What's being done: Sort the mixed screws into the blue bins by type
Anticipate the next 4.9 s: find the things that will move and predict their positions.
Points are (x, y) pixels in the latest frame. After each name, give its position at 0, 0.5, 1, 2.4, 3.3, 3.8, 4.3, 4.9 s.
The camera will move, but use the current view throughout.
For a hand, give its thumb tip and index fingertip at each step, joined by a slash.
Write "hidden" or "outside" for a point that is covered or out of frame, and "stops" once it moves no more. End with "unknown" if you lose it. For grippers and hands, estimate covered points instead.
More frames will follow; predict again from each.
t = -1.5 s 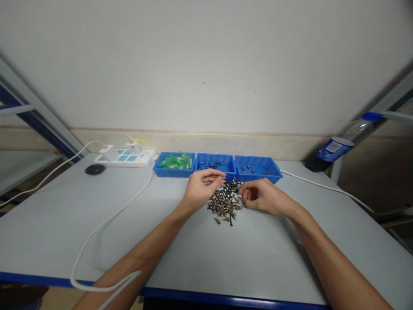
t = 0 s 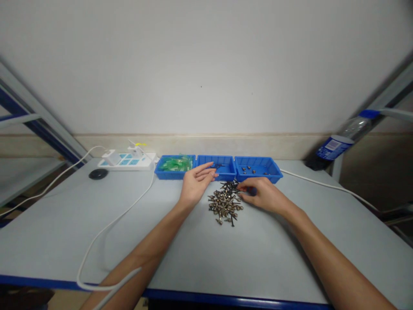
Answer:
black screw: hidden hidden hidden hidden (235, 186) (225, 180) hidden hidden
left hand: (218, 172)/(214, 164) (224, 178)/(224, 175) (233, 188)/(234, 186) (217, 171)/(218, 167) (233, 189)/(235, 185) (227, 181)/(226, 177) (219, 175)/(219, 166) (227, 182)/(230, 178)
right hand: (242, 194)/(236, 191) (244, 192)/(237, 192) (239, 190)/(240, 186) (245, 196)/(238, 195) (240, 190)/(245, 181) (241, 190)/(241, 183) (246, 194)/(240, 195) (243, 189)/(242, 183)

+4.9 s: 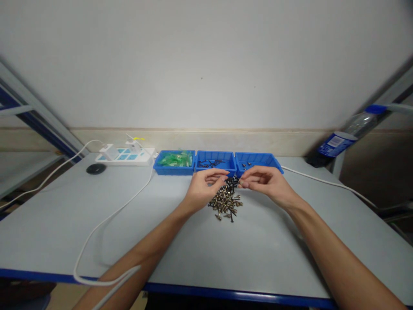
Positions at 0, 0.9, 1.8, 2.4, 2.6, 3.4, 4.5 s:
black screw: hidden (246, 181) (235, 183) hidden hidden hidden hidden
left hand: (227, 178)/(230, 174) (214, 167)/(213, 157) (233, 187)/(236, 183) (215, 169)/(213, 157) (219, 172)/(220, 163) (222, 176)/(227, 174) (233, 182)/(234, 178)
right hand: (243, 185)/(242, 179) (250, 182)/(247, 180) (238, 192)/(241, 185) (244, 186)/(238, 183) (244, 186)/(238, 185) (245, 185)/(237, 184) (236, 179)/(236, 176)

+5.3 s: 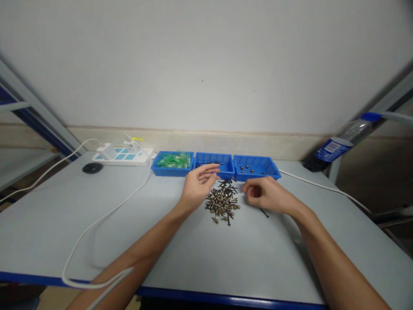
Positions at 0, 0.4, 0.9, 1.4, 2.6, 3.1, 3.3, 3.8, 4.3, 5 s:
black screw: (265, 213) (264, 201) (234, 185) (230, 182) hidden hidden hidden hidden hidden hidden
left hand: (217, 175)/(219, 167) (218, 175)/(221, 170) (223, 180)/(226, 175) (231, 186)/(230, 182) (216, 172)/(219, 168) (216, 173)/(220, 170) (217, 173)/(220, 171) (217, 175)/(220, 173) (218, 177)/(222, 175) (223, 181)/(226, 177)
right hand: (252, 198)/(244, 197) (266, 205)/(257, 198) (239, 191)/(236, 189) (232, 186)/(231, 182) (244, 192)/(236, 191) (239, 186)/(234, 180) (238, 187)/(233, 178) (240, 188)/(234, 185) (240, 189)/(237, 190) (233, 184)/(234, 183)

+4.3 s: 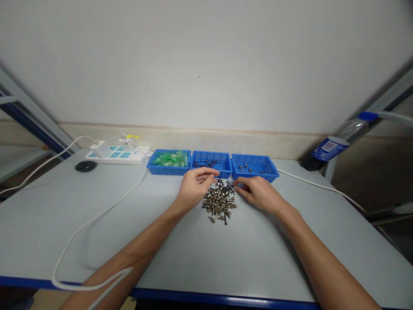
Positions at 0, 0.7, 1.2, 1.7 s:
left hand: (215, 176)/(219, 174) (220, 180)/(224, 176) (226, 185)/(226, 183) (206, 164)/(203, 160)
right hand: (237, 188)/(234, 188) (230, 183)/(231, 182) (227, 188)/(233, 185) (241, 186)/(238, 183)

